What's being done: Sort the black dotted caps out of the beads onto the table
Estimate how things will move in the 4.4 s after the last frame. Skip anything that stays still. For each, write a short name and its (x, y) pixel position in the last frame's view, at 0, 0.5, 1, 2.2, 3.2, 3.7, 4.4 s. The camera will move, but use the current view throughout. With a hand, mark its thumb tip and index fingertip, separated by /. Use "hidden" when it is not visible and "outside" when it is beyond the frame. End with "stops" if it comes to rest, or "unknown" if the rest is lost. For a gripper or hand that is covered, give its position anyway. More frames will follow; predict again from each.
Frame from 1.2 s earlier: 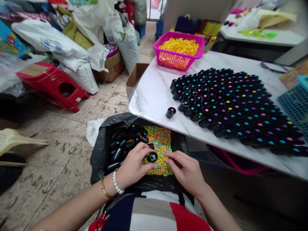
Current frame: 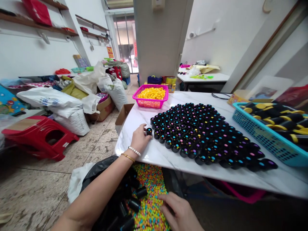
black cap with purple dot: hidden hidden hidden (153, 211) (143, 211) (139, 211) (134, 207)
left hand: (151, 136)/(148, 126) (146, 139)/(146, 131) (130, 189)/(137, 179) (137, 218)/(141, 202) (128, 212)/(134, 201) (138, 218)/(141, 202) (138, 215)/(137, 200)
right hand: (165, 205)/(158, 201) (159, 206)/(153, 202) (149, 200)/(145, 195) (156, 218)/(151, 205) (149, 205)/(145, 200) (142, 213)/(139, 206) (147, 204)/(147, 200)

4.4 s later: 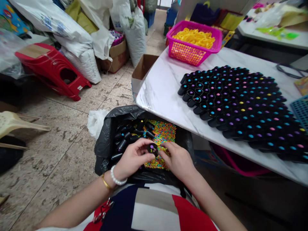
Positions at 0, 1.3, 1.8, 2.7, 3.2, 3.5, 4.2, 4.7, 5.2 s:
black cap with purple dot: (153, 150) (154, 143) (155, 145) (156, 138) (170, 128) (169, 90) stops
black cap with blue dot: hidden (165, 154) (165, 154) (165, 154) (165, 154) (163, 156) (162, 152) (156, 153) (159, 153)
left hand: (156, 155)/(156, 146) (154, 148)/(158, 140) (156, 149)/(159, 141) (153, 143)/(160, 135) (169, 132)/(174, 123) (172, 94)/(171, 88) (152, 140)/(155, 130) (150, 150)/(153, 144) (149, 155)/(152, 148)
right hand: (160, 151)/(159, 148) (163, 142)/(161, 143) (168, 144)/(164, 138) (182, 144)/(177, 135) (182, 144)/(179, 130) (166, 160)/(162, 153) (163, 153)/(158, 146) (160, 156)/(156, 152) (162, 153)/(157, 149)

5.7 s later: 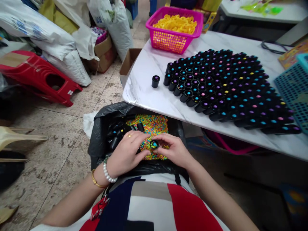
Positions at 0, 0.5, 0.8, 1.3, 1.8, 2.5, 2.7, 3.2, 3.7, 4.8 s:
black cap with blue dot: (154, 145) (144, 143) (142, 143) (140, 142) (134, 138) (137, 130) (144, 106) (163, 91) (166, 87) (166, 87)
black cap with blue dot: (141, 128) (141, 126) (147, 130) (152, 139) (153, 136) (155, 131) (164, 107) (167, 98) (171, 92) (171, 92)
left hand: (148, 151)/(151, 138) (146, 147)/(147, 138) (144, 148)/(146, 139) (143, 147)/(144, 137) (138, 143)/(138, 133) (140, 133)/(140, 123) (147, 111)/(147, 101) (161, 97)/(159, 94) (151, 129)/(151, 127) (142, 146)/(146, 138)
right hand: (156, 149)/(152, 140) (143, 130)/(142, 126) (152, 132)/(146, 127) (156, 133)/(149, 126) (150, 134)/(146, 132) (156, 135)/(151, 126) (163, 112)/(163, 104) (163, 110)/(161, 105) (161, 133)/(163, 134) (153, 149)/(152, 147)

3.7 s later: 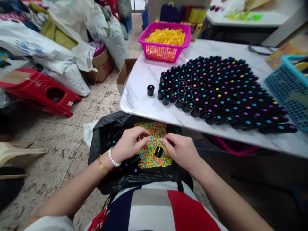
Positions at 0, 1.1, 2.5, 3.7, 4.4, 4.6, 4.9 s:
black cap with blue dot: (159, 151) hidden (163, 147) hidden (155, 152) (152, 150) (152, 150)
black cap with blue dot: hidden (143, 150) (142, 148) (171, 109) stops
black cap with blue dot: hidden (143, 160) (143, 160) (148, 159) (143, 152) (143, 151) (139, 151)
left hand: (149, 137)/(149, 135) (142, 154)/(145, 146) (142, 152)/(145, 143) (147, 163)/(150, 157) (143, 156)/(146, 148) (145, 155)/(148, 145) (143, 156)/(143, 146)
right hand: (159, 140)/(161, 140) (153, 156)/(152, 154) (165, 150)/(162, 141) (161, 149)/(158, 148) (157, 157)/(152, 148) (156, 153)/(152, 145) (153, 149)/(151, 149)

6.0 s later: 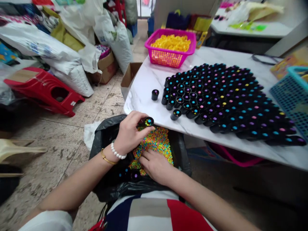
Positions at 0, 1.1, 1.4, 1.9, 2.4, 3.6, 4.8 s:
black cap with blue dot: (148, 122) (165, 108) stops
black cap with blue dot: hidden (158, 159) (154, 154) (156, 159) (141, 140) (158, 103) (158, 103)
black cap with yellow dot: (129, 141) (129, 141) (129, 141) (129, 141) hidden hidden (138, 146)
left hand: (152, 126)/(149, 118) (144, 153)/(145, 148) (148, 157)/(149, 149) (149, 161)/(150, 151) (142, 145)/(143, 135) (144, 145)/(146, 138) (141, 150)/(142, 141)
right hand: (145, 163)/(143, 162) (160, 163)/(156, 154) (157, 156)/(151, 154) (160, 162)/(155, 154) (144, 150)/(140, 141) (156, 157)/(152, 156) (154, 158)/(148, 154)

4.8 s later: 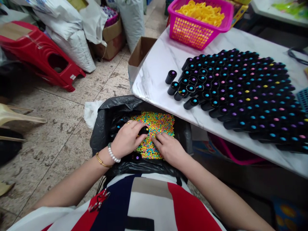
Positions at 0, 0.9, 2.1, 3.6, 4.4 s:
black cap with blue dot: hidden (156, 138) (168, 81) stops
black cap with yellow dot: (144, 130) hidden hidden (156, 141) (154, 87)
left hand: (146, 135)/(147, 127) (154, 144)/(158, 134) (163, 95)/(164, 79) (155, 148)/(161, 136) (154, 93)/(154, 85)
right hand: (157, 145)/(151, 140) (160, 144)/(157, 135) (159, 145)/(150, 139) (158, 145)/(155, 137) (148, 144)/(143, 134)

